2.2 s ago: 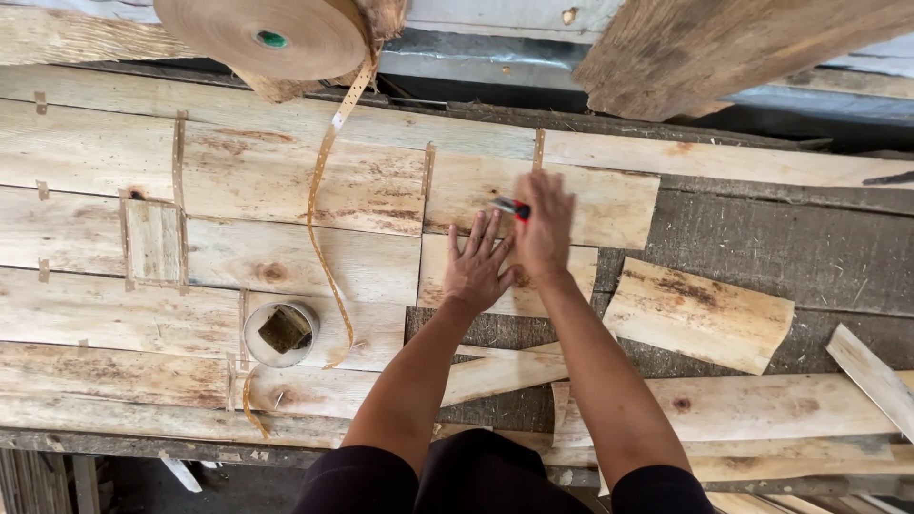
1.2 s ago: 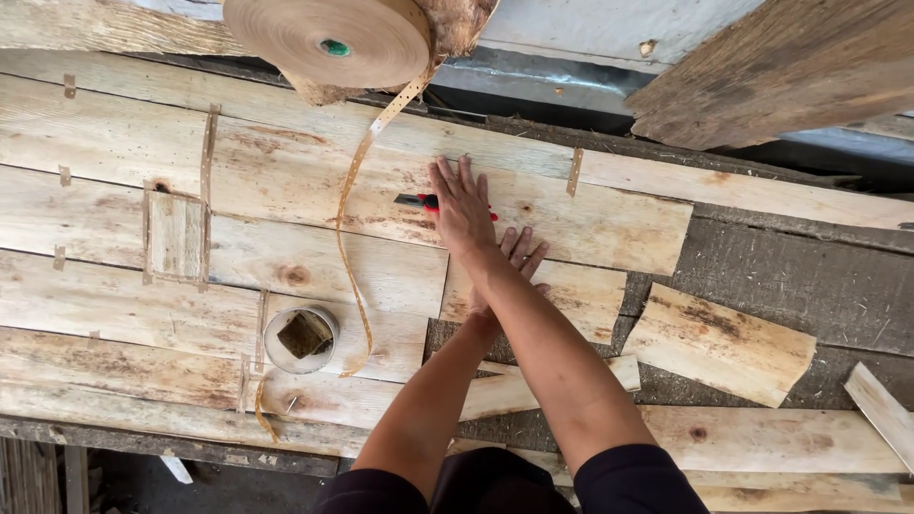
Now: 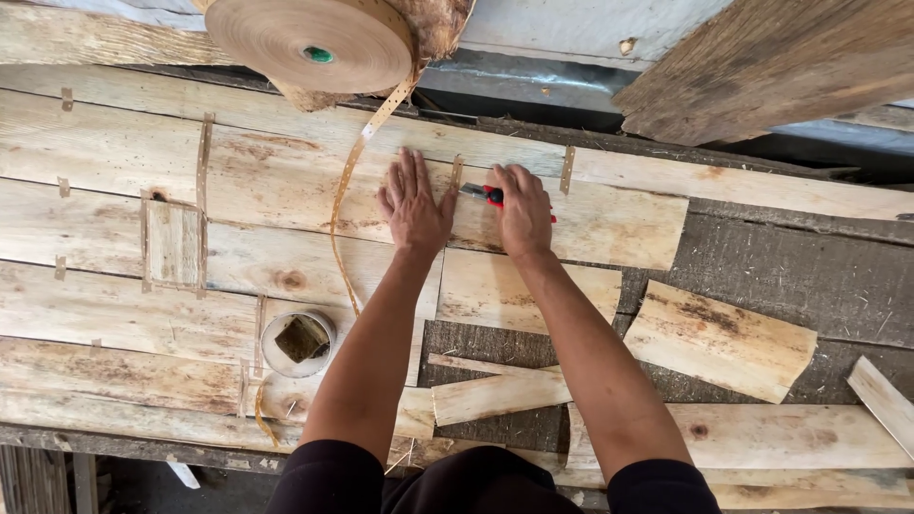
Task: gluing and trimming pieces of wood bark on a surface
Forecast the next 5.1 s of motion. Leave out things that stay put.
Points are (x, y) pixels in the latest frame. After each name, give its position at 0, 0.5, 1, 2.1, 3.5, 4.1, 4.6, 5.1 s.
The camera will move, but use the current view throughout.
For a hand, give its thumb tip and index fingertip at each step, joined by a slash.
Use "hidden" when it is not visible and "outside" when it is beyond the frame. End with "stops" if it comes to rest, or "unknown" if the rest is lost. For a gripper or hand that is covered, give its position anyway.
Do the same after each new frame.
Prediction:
red utility knife: (494, 196) (487, 210) (487, 216) (559, 199) (651, 223) (636, 281) stops
pale speckled rectangular veneer piece: (526, 294) (526, 294) (526, 294) (526, 294) (526, 294) (532, 282) stops
left hand: (454, 190)/(414, 152) (453, 191)/(412, 153) (450, 193)/(411, 153) (496, 233)/(482, 195) (555, 240)/(549, 187) (550, 274)/(544, 231) stops
right hand: (496, 203)/(499, 168) (493, 214)/(492, 176) (497, 219)/(494, 183) (556, 201)/(559, 177) (646, 220)/(679, 193) (628, 283)/(644, 266) (611, 284)/(622, 284) (612, 281)/(622, 284)

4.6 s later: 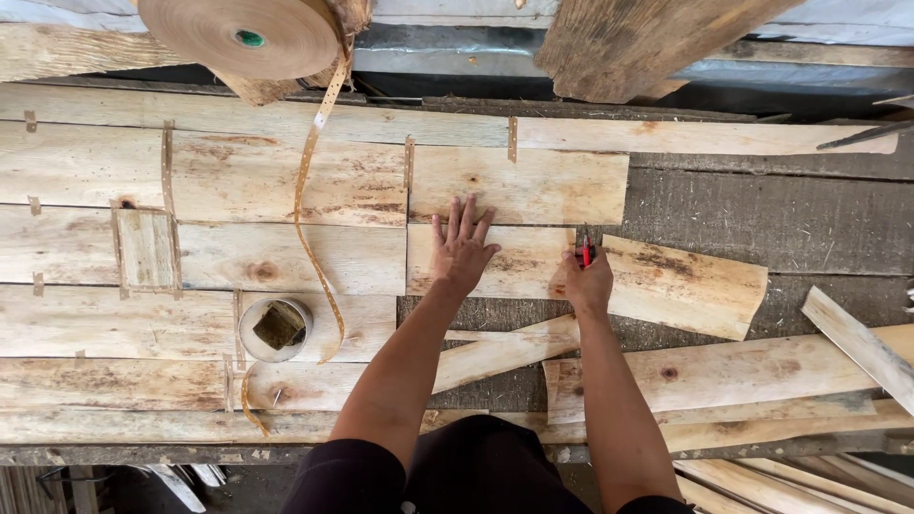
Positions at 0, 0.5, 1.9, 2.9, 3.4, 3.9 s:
red utility knife: (586, 253) (591, 251) (528, 272) (528, 264) (523, 338) (542, 398)
left hand: (501, 247)/(492, 207) (501, 245)/(492, 204) (483, 263)/(487, 214) (460, 339)/(470, 321) (476, 361)/(479, 357) (478, 380)/(468, 352)
right hand: (565, 254)/(576, 254) (566, 253)/(576, 254) (503, 288)/(523, 278) (515, 270)/(529, 268) (513, 352)/(517, 339) (536, 418)/(547, 409)

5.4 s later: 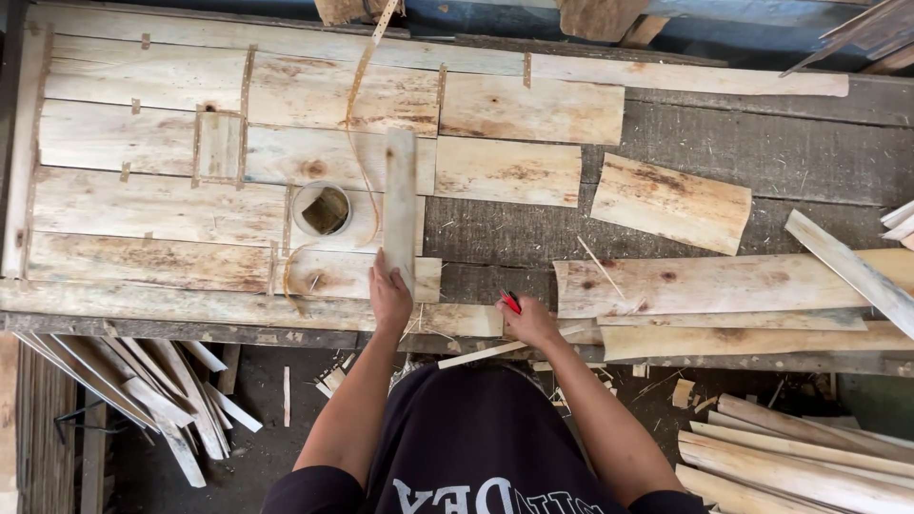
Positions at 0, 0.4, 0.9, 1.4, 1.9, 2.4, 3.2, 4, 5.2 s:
red utility knife: (511, 303) (496, 322) (489, 325) (470, 308) (470, 310) (471, 309) (456, 306) (453, 330) (534, 376)
short narrow pale veneer strip: (400, 210) (376, 220) stops
left hand: (396, 267)/(381, 248) (414, 294)/(418, 282) (417, 301)/(418, 282) (410, 298)/(414, 277) (409, 300)/(406, 264) (408, 300)/(408, 264) (418, 311)/(423, 293) (418, 321)/(419, 315) (466, 367)/(460, 364)
right hand: (497, 304)/(506, 312) (488, 325)/(499, 326) (485, 331)/(492, 328) (471, 317)/(472, 303) (469, 318)/(473, 307) (469, 316)/(474, 305) (452, 315)/(458, 306) (448, 338)/(454, 321) (525, 381)/(537, 380)

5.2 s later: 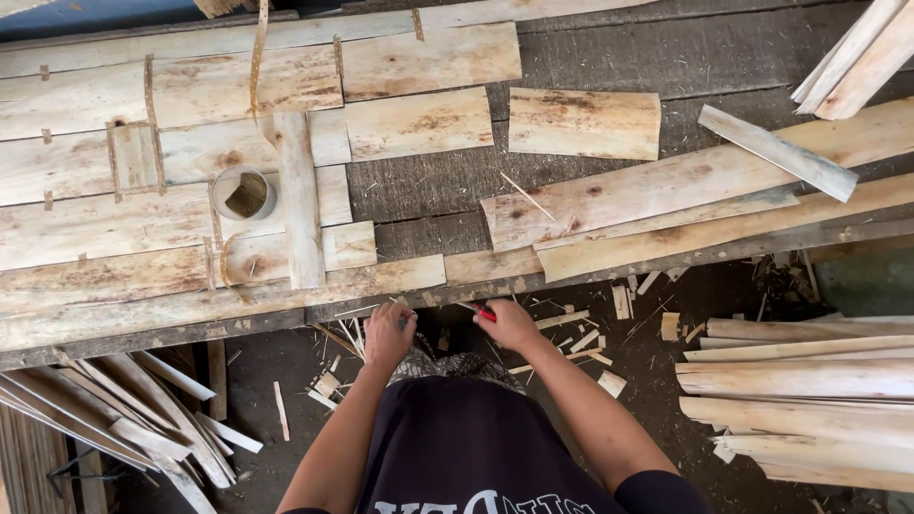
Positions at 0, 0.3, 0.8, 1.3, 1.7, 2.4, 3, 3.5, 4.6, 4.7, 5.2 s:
red utility knife: (484, 314) (508, 276) (518, 190) (510, 183) (504, 189) (513, 259) (552, 272) (546, 245) (600, 230) (605, 225) (659, 167)
long wide knotted veneer sheet: (700, 176) (700, 176) (700, 176) (700, 176) (700, 176) (700, 176) (692, 183) (702, 196) (736, 210) stops
left hand: (413, 316)/(407, 315) (418, 292)/(413, 291) (384, 212)/(378, 200) (380, 190)/(374, 187) (376, 192)/(375, 193) (476, 259)/(471, 261) (501, 232)/(489, 231) (511, 249)/(505, 245) (534, 244)/(525, 253) (548, 243)/(546, 250) (553, 195)/(540, 209)
right hand: (475, 320)/(488, 319) (497, 274)/(503, 274) (515, 195)/(520, 179) (514, 193)/(518, 184) (501, 196)/(507, 191) (505, 267)/(512, 269) (543, 280)/(539, 281) (536, 252)/(530, 258) (592, 224)/(594, 234) (597, 218)/(600, 228) (651, 165)/(652, 165)

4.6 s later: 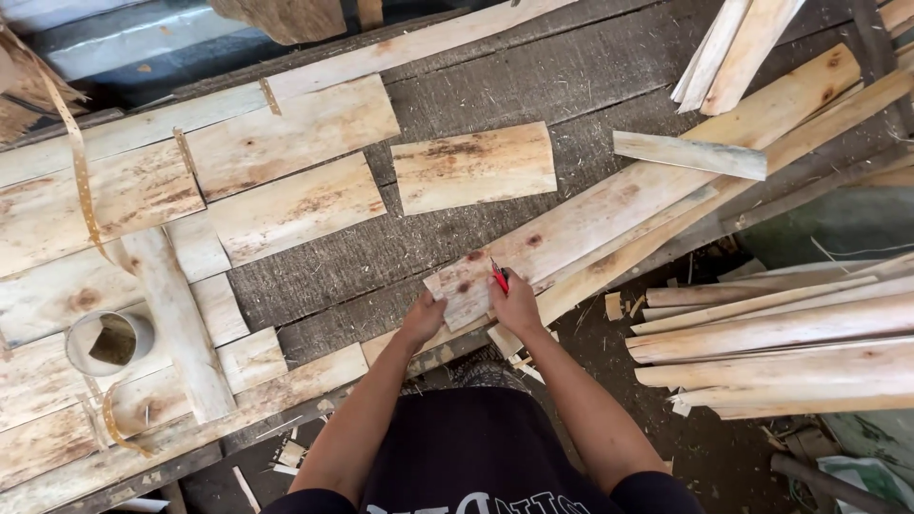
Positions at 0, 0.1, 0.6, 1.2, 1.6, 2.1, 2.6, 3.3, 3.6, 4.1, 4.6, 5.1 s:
red utility knife: (500, 280) (504, 273) (546, 190) (555, 166) (581, 171) (494, 209) (422, 248) (422, 246) (416, 247) (412, 244) (411, 243) (396, 248)
dark-stained rectangular veneer piece: (474, 167) (474, 167) (474, 167) (469, 171) (486, 165) (393, 231) (324, 274) (338, 276) (332, 279) (320, 280) stops
left hand: (443, 297)/(437, 307) (457, 294)/(457, 298) (446, 248)/(439, 262) (448, 230)/(425, 201) (433, 207)/(407, 191) (312, 273)/(299, 271) (233, 353)/(205, 338) (219, 368)/(207, 345) (218, 367)/(214, 346) (228, 362)/(220, 346) (223, 357)/(213, 337) (242, 337)/(217, 312)
right hand: (490, 278)/(496, 283) (494, 270)/(500, 275) (537, 191)/(539, 188) (539, 168)/(550, 165) (564, 160)/(564, 165) (475, 214)/(476, 214) (403, 252)/(407, 251) (405, 252)/(409, 251) (399, 254)/(403, 253) (397, 252)/(399, 251) (393, 253)/(397, 249) (381, 256)/(389, 244)

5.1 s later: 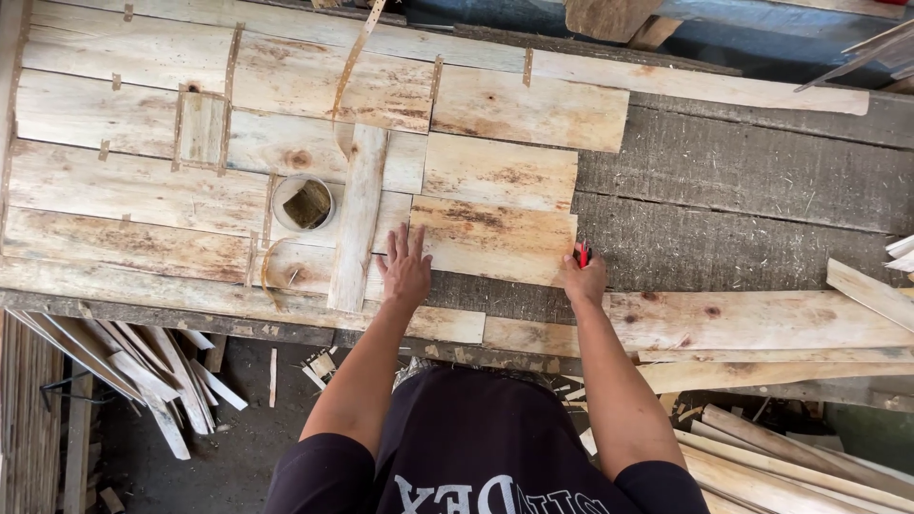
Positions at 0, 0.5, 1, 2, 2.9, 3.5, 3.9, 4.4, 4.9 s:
red utility knife: (583, 256) (584, 257) (582, 258) (554, 264) (557, 246) (552, 254) (552, 251) (557, 250) (484, 279)
left hand: (428, 257)/(421, 225) (424, 259)/(418, 228) (423, 261)/(420, 227) (435, 264)/(433, 229) (411, 257)/(435, 221) (395, 244)/(428, 223) (384, 242)/(422, 221) (399, 268)/(420, 229) (397, 267)/(419, 231)
right hand: (567, 255)/(578, 248) (567, 256)/(578, 250) (567, 257)/(578, 249) (554, 276)/(565, 239) (558, 256)/(559, 234) (551, 257)/(555, 237) (552, 259)/(559, 230) (554, 257)/(563, 231) (474, 280)/(480, 288)

